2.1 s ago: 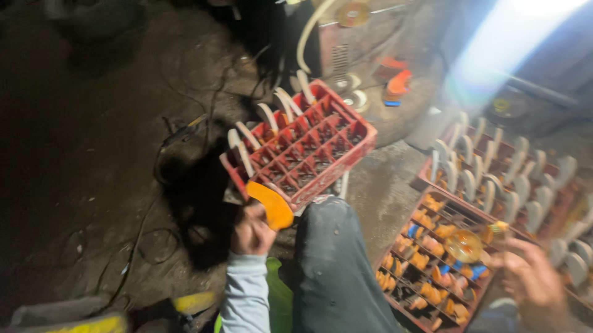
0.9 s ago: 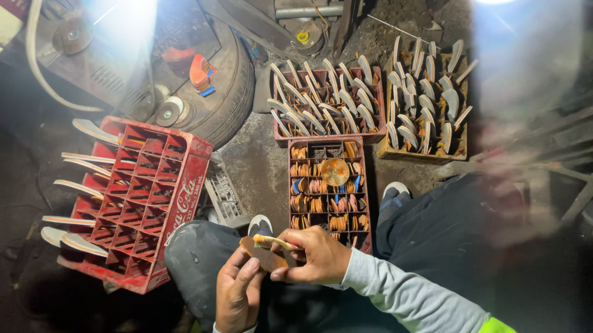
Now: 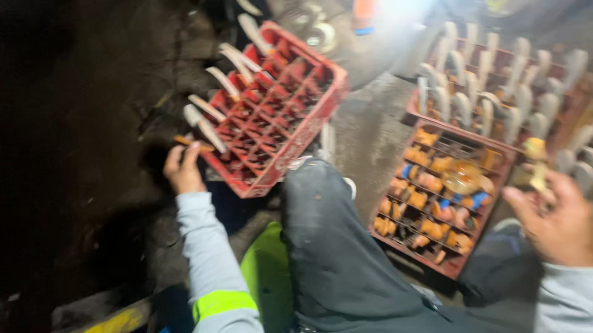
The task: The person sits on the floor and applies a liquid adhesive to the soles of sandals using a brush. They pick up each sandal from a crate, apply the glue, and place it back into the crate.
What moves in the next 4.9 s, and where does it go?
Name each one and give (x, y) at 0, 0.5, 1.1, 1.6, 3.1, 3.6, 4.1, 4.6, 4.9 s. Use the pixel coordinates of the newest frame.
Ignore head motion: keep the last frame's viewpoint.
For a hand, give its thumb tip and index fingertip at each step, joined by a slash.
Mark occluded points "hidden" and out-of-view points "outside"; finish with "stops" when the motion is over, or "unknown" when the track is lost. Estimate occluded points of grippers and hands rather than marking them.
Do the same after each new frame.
glue toothbrush: (538, 171) (526, 176) (514, 179) (592, 160) (538, 162) (536, 162) (539, 167) (535, 166) (527, 166)
left hand: (194, 145)/(190, 146) (198, 144)/(193, 142) (212, 148)/(200, 144) (322, 158)/(323, 149) (372, 224)/(369, 217) (387, 230)/(373, 225) (389, 234)/(374, 227) (378, 214)/(363, 218) (381, 212)/(365, 216)
right hand: (506, 194)/(524, 179) (503, 199)/(522, 186) (492, 201)/(513, 182) (558, 179)/(580, 162) (534, 187)/(544, 169) (530, 189)/(542, 172) (536, 188)/(547, 176) (530, 191)/(540, 178) (524, 192)/(533, 179)

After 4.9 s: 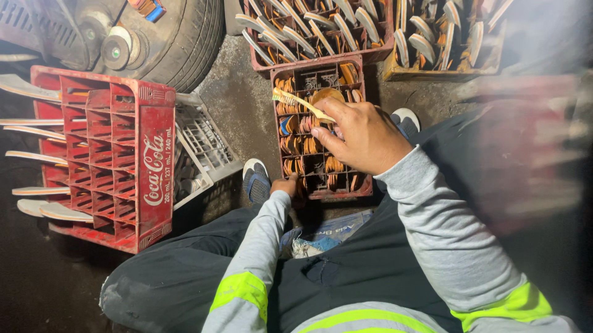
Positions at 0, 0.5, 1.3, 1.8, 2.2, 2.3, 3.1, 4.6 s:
glue toothbrush: (302, 105) (300, 107) (301, 105) (304, 103) (304, 102) (303, 102) (305, 107) (275, 169)
left hand: (295, 173)/(288, 183) (295, 183)/(298, 183) (316, 193)/(306, 197) (324, 181)/(315, 183) (321, 178)/(302, 171) (322, 178)/(306, 176) (301, 173)/(305, 184) (260, 205)/(268, 213)
right hand: (315, 131)/(317, 112) (315, 133)/(316, 115) (314, 132)/(318, 114) (317, 131)/(321, 112) (318, 130)/(322, 113) (318, 131)/(322, 113) (317, 132)/(319, 114) (284, 196)/(294, 193)

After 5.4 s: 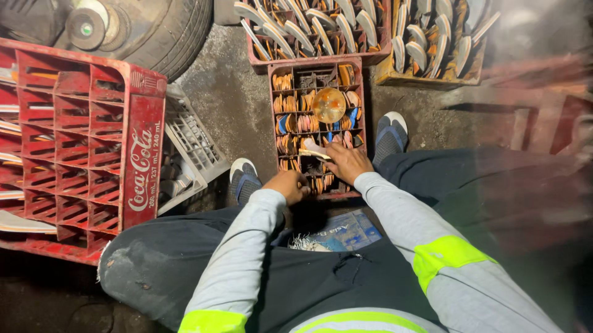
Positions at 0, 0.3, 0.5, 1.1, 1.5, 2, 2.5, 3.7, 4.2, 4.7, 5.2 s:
glue toothbrush: (313, 154) (321, 151) (327, 135) (417, 84) (415, 75) (414, 68) (363, 111) (321, 144) (321, 148) (308, 156) (307, 154)
curved orange sole piece: hidden hidden hidden hidden hidden hidden (347, 172) (303, 161) (312, 160) hidden hidden
left hand: (305, 189)/(301, 182) (309, 196)/(305, 186) (321, 190)/(332, 181) (341, 184)/(332, 182) (347, 175)/(340, 180) (347, 175)/(338, 174) (322, 166)/(317, 168) (283, 146)/(287, 134) (245, 141)/(247, 131) (224, 141)/(228, 134) (236, 140)/(240, 136)
right hand: (327, 165)/(328, 151) (335, 164)/(334, 147) (336, 147)/(340, 133) (420, 107)/(432, 100) (423, 101)/(437, 95) (422, 93)/(436, 88) (369, 131)/(373, 128) (317, 181)/(319, 166) (324, 175)/(325, 155) (320, 169)/(320, 156) (325, 169)/(323, 156)

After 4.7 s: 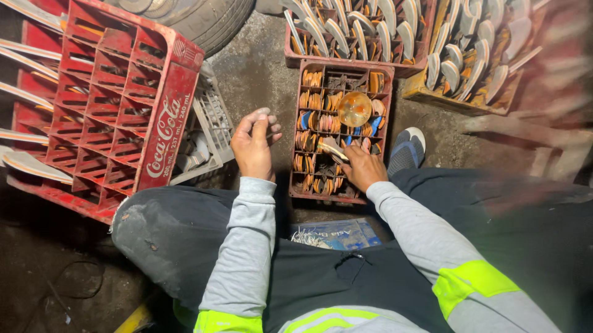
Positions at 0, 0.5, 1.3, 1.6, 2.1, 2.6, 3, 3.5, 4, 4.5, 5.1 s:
glue toothbrush: (334, 151) (333, 149) (381, 141) (396, 110) (372, 110) (371, 109) (392, 89) (370, 118) (374, 107) (354, 118) (380, 99)
curved orange sole piece: hidden hidden (367, 181) (341, 128) (329, 115) (333, 114) (331, 115) (337, 112) (343, 114) (334, 109) (331, 106)
left hand: (263, 115)/(267, 110) (274, 117)/(278, 114) (346, 182)/(348, 182) (326, 139)/(330, 138) (320, 125)/(322, 118) (323, 128)/(324, 119) (318, 124)/(325, 114) (321, 125)/(332, 113) (325, 127)/(334, 113) (318, 123)/(328, 108) (316, 122)/(324, 105)
right hand: (342, 167)/(346, 153) (348, 167)/(348, 154) (386, 171)/(379, 165) (404, 130)/(405, 125) (383, 125)/(382, 116) (383, 124)/(380, 116) (409, 111)/(400, 103) (395, 131)/(389, 121) (385, 128)/(380, 117) (382, 129)/(377, 117) (392, 119)/(388, 106)

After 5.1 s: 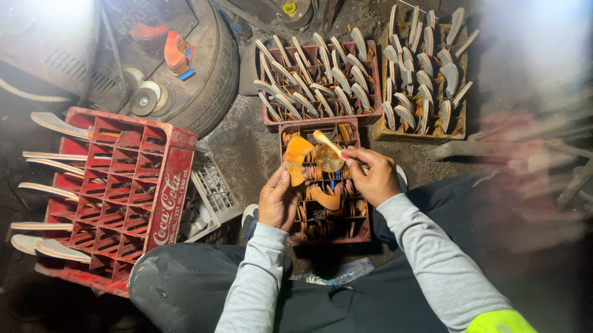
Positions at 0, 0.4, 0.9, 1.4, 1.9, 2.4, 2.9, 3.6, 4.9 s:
glue toothbrush: (333, 146) (321, 159) (332, 148) (322, 162) (335, 158) (342, 146) (342, 143) (341, 157) (340, 166)
curved orange sole piece: (296, 158) (292, 160) (296, 159) (304, 164) (294, 161) (305, 171) (327, 197) (294, 172) (312, 184)
left hand: (285, 173)/(291, 158) (281, 173)/(289, 158) (283, 172)/(292, 160) (286, 172)/(297, 163) (298, 177)/(296, 153) (313, 189)/(309, 163) (305, 191)/(317, 193) (288, 185)/(291, 174) (295, 187)/(311, 179)
right hand: (346, 160)/(340, 151) (338, 168)/(332, 159) (346, 162)/(340, 153) (340, 169)/(333, 161) (329, 173)/(325, 175) (337, 172)/(335, 179) (347, 166)/(344, 168) (355, 166)/(351, 159) (360, 175)/(357, 170)

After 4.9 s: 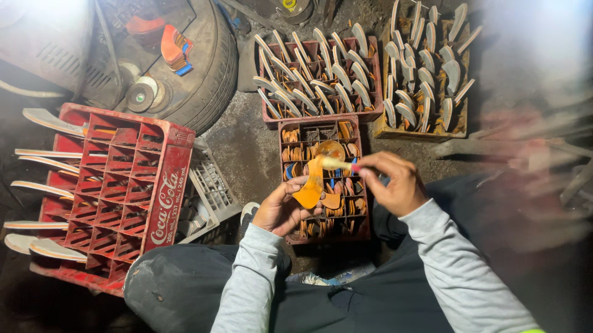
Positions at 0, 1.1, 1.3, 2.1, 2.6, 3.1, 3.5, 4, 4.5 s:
glue toothbrush: (341, 166) (330, 189) (347, 161) (337, 180) (361, 136) (327, 129) (323, 135) (321, 148) (316, 150)
curved orange sole piece: (311, 183) (309, 183) (309, 185) (305, 183) (315, 188) (215, 207) (83, 277) (66, 252) hidden
left hand: (294, 186)/(310, 178) (291, 182)/(310, 179) (291, 184)/(311, 181) (286, 184)/(300, 185) (298, 191)/(314, 181) (201, 222)/(217, 192) (77, 295)/(74, 274) (67, 244)/(53, 244) (91, 220)/(77, 220)
right hand: (360, 174)/(358, 169) (355, 185)/(352, 178) (367, 169)/(364, 163) (361, 177)/(358, 170) (376, 149)/(376, 146) (350, 142)/(351, 140) (344, 146)/(344, 142) (342, 158)/(344, 152) (338, 159)/(338, 152)

